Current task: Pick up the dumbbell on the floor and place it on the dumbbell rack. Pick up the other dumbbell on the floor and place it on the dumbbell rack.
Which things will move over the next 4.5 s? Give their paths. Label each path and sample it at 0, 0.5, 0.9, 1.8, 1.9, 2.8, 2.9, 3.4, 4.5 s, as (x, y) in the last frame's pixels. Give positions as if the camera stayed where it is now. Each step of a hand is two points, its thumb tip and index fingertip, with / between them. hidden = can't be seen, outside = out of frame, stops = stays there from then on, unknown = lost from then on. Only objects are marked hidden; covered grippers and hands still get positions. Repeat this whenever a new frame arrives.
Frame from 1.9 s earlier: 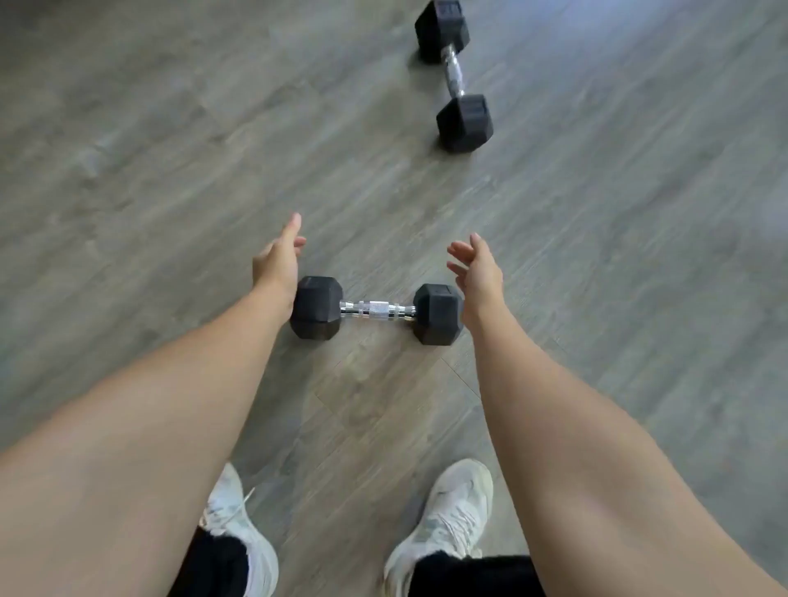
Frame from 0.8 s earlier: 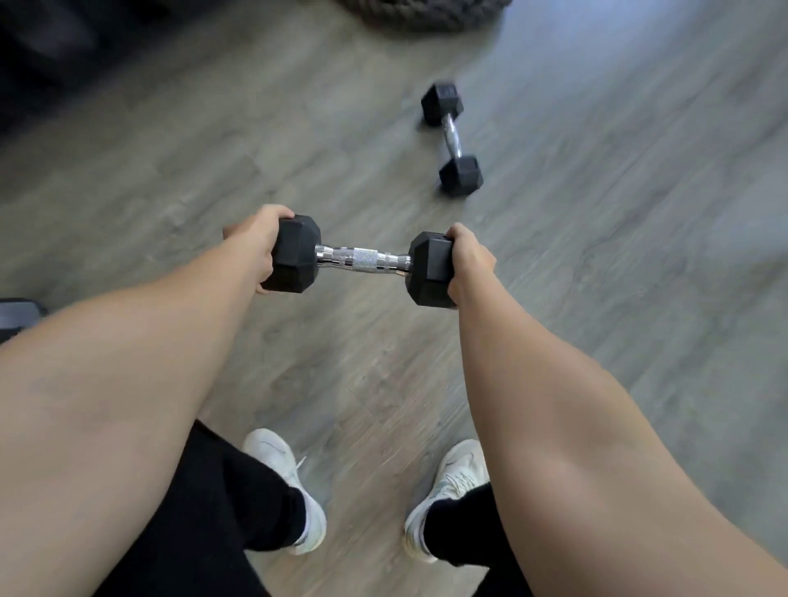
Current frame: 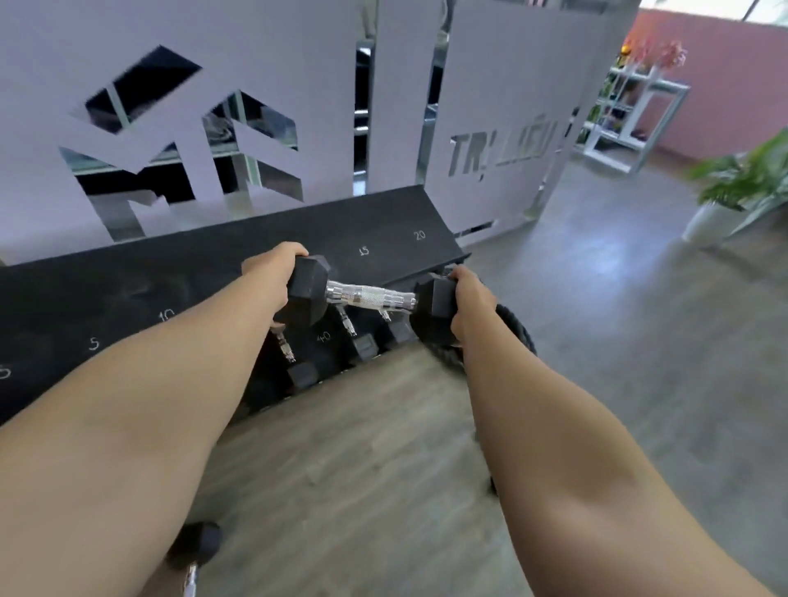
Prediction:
small black hex dumbbell: (369, 297) (337, 253) (314, 227) (291, 258) (291, 258) (297, 271) stops
left hand: (312, 248)/(294, 261) (300, 220)/(285, 229) (288, 196)/(273, 204) (283, 221)/(267, 223) (282, 223)/(266, 224) (295, 168)/(295, 175) (302, 156)/(301, 163) (399, 160)/(396, 155) (577, 348)/(580, 337)
right hand: (443, 269)/(452, 286) (388, 244)/(392, 259) (358, 226)/(361, 237) (326, 266)/(322, 272) (327, 263)/(323, 268) (352, 197)/(347, 197) (360, 184)/(355, 185) (437, 184)/(448, 177) (608, 383)/(622, 394)

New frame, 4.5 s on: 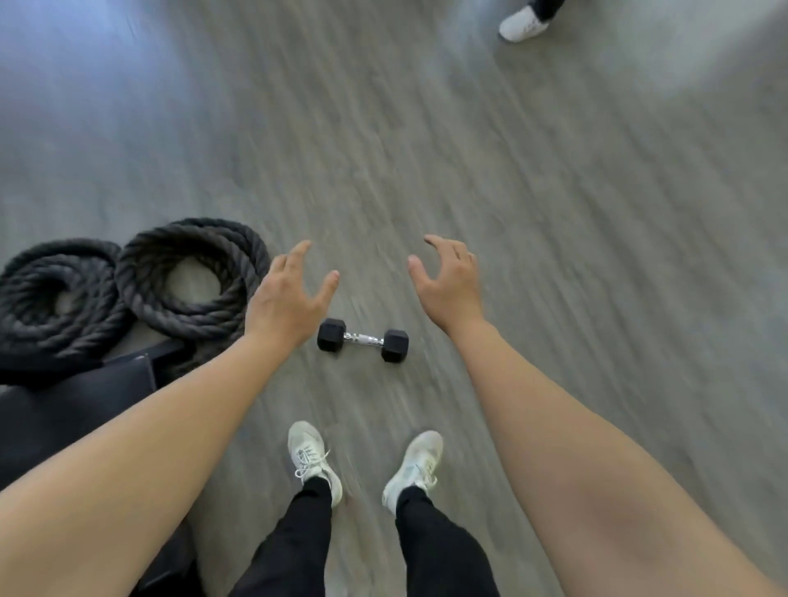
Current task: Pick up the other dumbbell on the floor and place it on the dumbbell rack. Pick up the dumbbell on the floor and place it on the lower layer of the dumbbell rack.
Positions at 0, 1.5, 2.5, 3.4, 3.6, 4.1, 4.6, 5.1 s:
small black hex dumbbell: (363, 340) (356, 334) hidden outside outside outside outside outside
left hand: (333, 270)/(302, 239) (330, 303)/(315, 312) unknown
right hand: (411, 259)/(426, 242) (393, 327)/(392, 330) unknown

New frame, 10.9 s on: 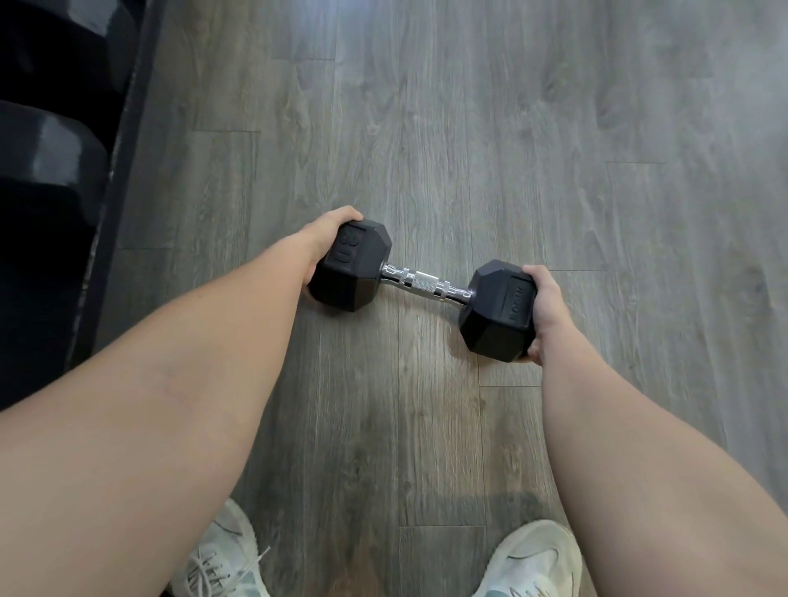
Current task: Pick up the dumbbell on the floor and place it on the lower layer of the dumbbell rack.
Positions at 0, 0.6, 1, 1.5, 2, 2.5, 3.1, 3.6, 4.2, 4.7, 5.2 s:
large black hex dumbbell: (425, 284) (412, 300) (266, 344) outside outside outside outside outside outside outside outside
left hand: (368, 216)/(361, 242) (346, 242)/(340, 269) (126, 265)/(128, 311) outside outside outside outside outside outside outside outside
right hand: (515, 267)/(497, 289) (499, 282)/(488, 300) (385, 293)/(384, 314) outside/(31, 269) outside/(82, 292) outside outside outside outside outside outside

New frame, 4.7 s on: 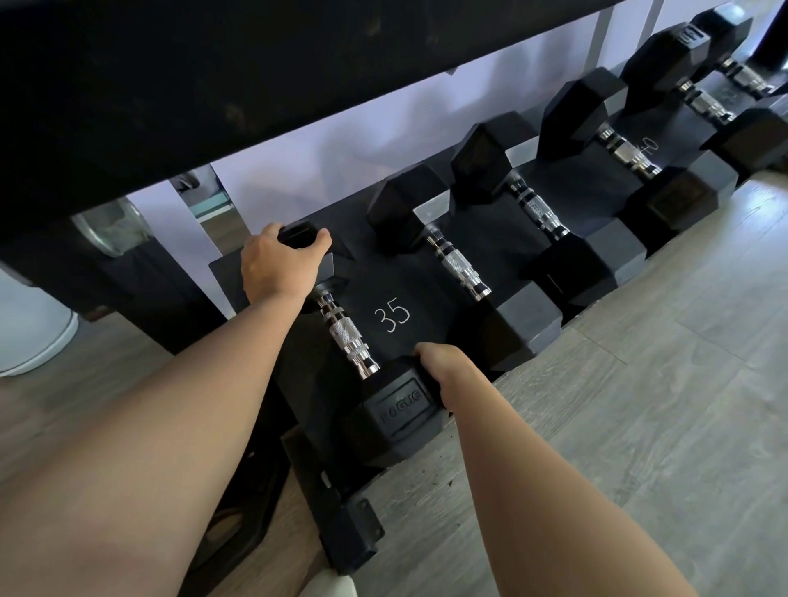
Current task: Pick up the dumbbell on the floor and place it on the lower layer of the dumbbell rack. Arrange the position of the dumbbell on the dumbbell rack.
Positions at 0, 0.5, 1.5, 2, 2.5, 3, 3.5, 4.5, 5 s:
large black hex dumbbell: (347, 332) (346, 334) (376, 323) hidden hidden hidden hidden hidden hidden
left hand: (326, 226)/(296, 235) (326, 234)/(285, 231) (612, 183)/(590, 177) unknown
right hand: (413, 355)/(407, 363) (414, 363)/(411, 369) (739, 260)/(704, 267) unknown

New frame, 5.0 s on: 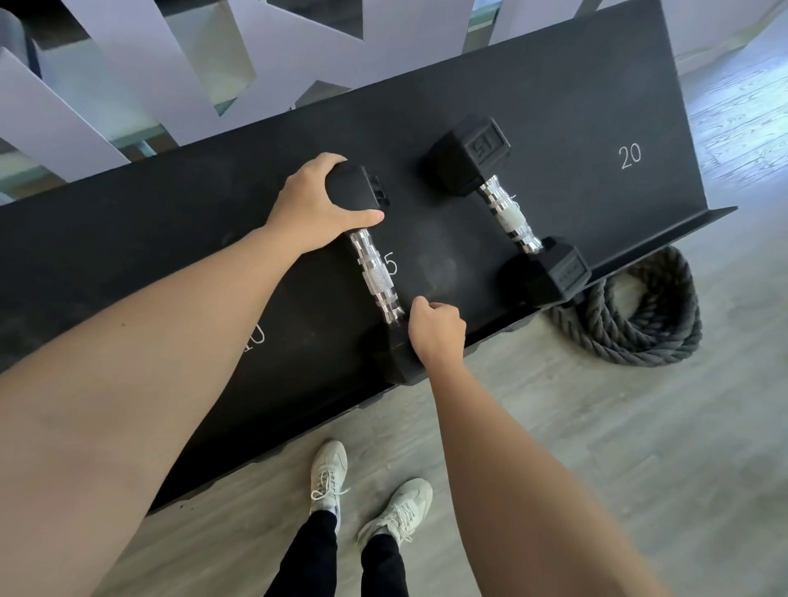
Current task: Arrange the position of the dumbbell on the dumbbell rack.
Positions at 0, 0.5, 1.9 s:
left hand: (379, 212)/(343, 158) (397, 156)/(357, 150) (537, 154)/(520, 109)
right hand: (420, 308)/(420, 328) (452, 266)/(445, 280) (557, 251)/(548, 264)

